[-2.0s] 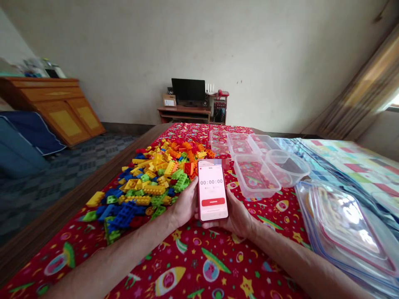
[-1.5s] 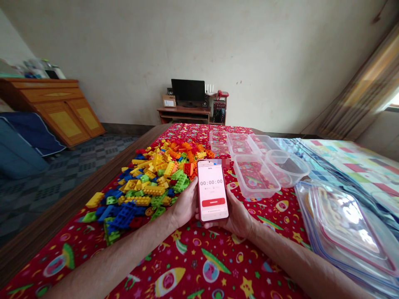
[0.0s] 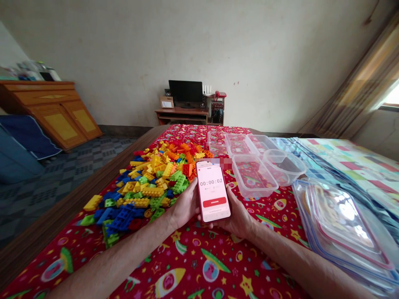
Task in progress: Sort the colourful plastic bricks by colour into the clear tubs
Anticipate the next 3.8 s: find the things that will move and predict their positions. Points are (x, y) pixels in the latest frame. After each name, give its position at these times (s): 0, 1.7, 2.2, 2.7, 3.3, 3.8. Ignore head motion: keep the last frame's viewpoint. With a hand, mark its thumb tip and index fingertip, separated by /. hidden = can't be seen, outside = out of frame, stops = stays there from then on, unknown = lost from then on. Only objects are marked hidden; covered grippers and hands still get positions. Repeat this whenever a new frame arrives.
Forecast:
pile of colourful plastic bricks: (152, 184) (152, 184) (152, 184) (152, 184) (152, 184) (160, 182)
left hand: (202, 179)/(218, 186) (150, 178)/(160, 174) (203, 96)/(219, 95) (199, 100)/(211, 92) (197, 109)/(208, 109) (148, 164)/(150, 156)

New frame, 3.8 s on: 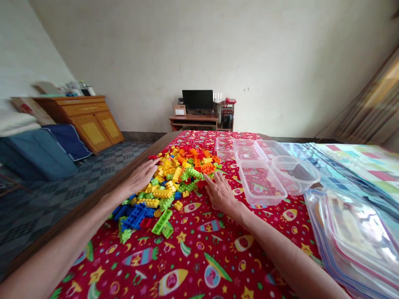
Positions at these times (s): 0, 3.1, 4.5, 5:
pile of colourful plastic bricks: (170, 184) (187, 189) stops
left hand: (159, 167)/(162, 160) (179, 148)/(180, 150) (172, 148)/(173, 146) (182, 155)/(189, 155)
right hand: (207, 187)/(203, 175) (204, 163)/(199, 161) (201, 164)/(199, 165) (209, 168)/(207, 170)

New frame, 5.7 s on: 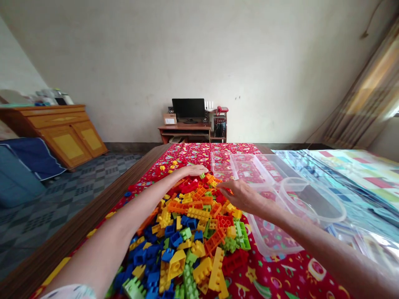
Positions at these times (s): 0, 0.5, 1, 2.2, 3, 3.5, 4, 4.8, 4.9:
pile of colourful plastic bricks: (186, 228) (174, 245) (176, 250) (176, 254) stops
bunch of orange bricks: hidden hidden hidden hidden (203, 210) (221, 199) (234, 195) (253, 190) (253, 190)
left hand: (209, 171)/(208, 175) (192, 209)/(202, 200) (186, 213)/(195, 204) (183, 215)/(193, 208) (185, 224)/(187, 215) (193, 218)/(195, 202) (172, 219)/(178, 211) (203, 211)/(207, 202) (205, 207)/(211, 201)
right hand: (222, 190)/(220, 195) (214, 215)/(206, 210) (207, 208)/(201, 203) (223, 214)/(214, 209) (199, 216)/(204, 211) (213, 199)/(215, 196) unknown

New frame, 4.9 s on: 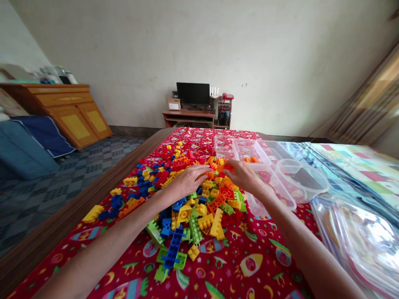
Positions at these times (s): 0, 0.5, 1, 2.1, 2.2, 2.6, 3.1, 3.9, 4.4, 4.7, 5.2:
bunch of orange bricks: hidden (211, 172) (215, 170) (254, 158) (254, 158) (254, 158) (254, 158) hidden hidden hidden hidden
bunch of yellow bricks: hidden hidden hidden hidden (213, 194) (206, 191) (216, 172) (250, 156) (263, 184) stops
left hand: (207, 175)/(212, 172) (208, 177)/(204, 178) (214, 179)/(208, 172) (197, 171)/(201, 161) (199, 174)/(203, 162) (200, 177)/(205, 165) (208, 170)/(209, 161) (203, 180)/(208, 172) (207, 191)/(211, 183) (207, 193)/(208, 187) (202, 184)/(208, 178)
right hand: (226, 170)/(224, 168) (217, 172)/(215, 166) (212, 177)/(210, 168) (214, 189)/(212, 187) (211, 197)/(208, 191) (207, 196)/(204, 191) (214, 169)/(209, 171) (246, 153)/(243, 151) (256, 163)/(257, 162) (231, 179)/(229, 177) (234, 181)/(225, 180)

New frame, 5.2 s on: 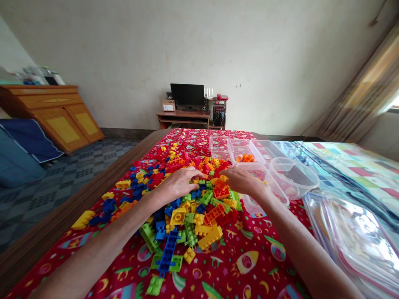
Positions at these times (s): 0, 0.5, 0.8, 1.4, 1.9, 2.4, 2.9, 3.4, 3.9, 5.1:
long yellow brick: hidden hidden (216, 177) (216, 173) (209, 172) (209, 182) (212, 181) hidden hidden hidden
left hand: (198, 185)/(204, 179) (187, 175)/(192, 171) (189, 175)/(192, 171) (198, 171)/(198, 172) (196, 184)/(200, 178) (203, 177)/(207, 167) (205, 181)/(205, 160) (191, 167)/(198, 159) (188, 179)/(194, 180) (202, 185)/(205, 182)
right hand: (230, 180)/(220, 180) (219, 167)/(212, 168) (213, 167)/(205, 169) (209, 168)/(208, 172) (209, 172)/(205, 169) (201, 171)/(201, 172) (205, 173)/(201, 175) (214, 175)/(212, 179) (245, 160)/(242, 165) (223, 174)/(217, 173)

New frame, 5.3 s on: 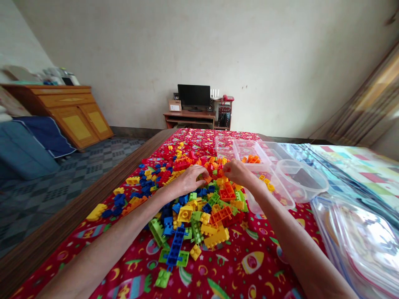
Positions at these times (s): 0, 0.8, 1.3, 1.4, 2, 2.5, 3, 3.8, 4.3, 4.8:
small orange bricks: (208, 178) (208, 167) (220, 166) (224, 164) (247, 159) hidden hidden hidden hidden hidden
orange brick: hidden hidden hidden hidden hidden hidden (206, 164) (221, 157) (248, 151) hidden
left hand: (207, 180)/(207, 179) (205, 171)/(206, 164) (201, 162)/(203, 159) (199, 161)/(201, 159) (191, 164)/(195, 163) (192, 168)/(199, 163) (194, 172)/(197, 174) (191, 171)/(194, 171) (191, 175)/(195, 173) (194, 177)/(197, 172)
right hand: (227, 173)/(222, 174) (216, 163)/(215, 166) (214, 172)/(213, 169) (218, 169)/(217, 166) (244, 146)/(242, 140) (226, 155)/(221, 157) (211, 159)/(207, 159) (226, 154)/(223, 159) (252, 150)/(252, 157) unknown

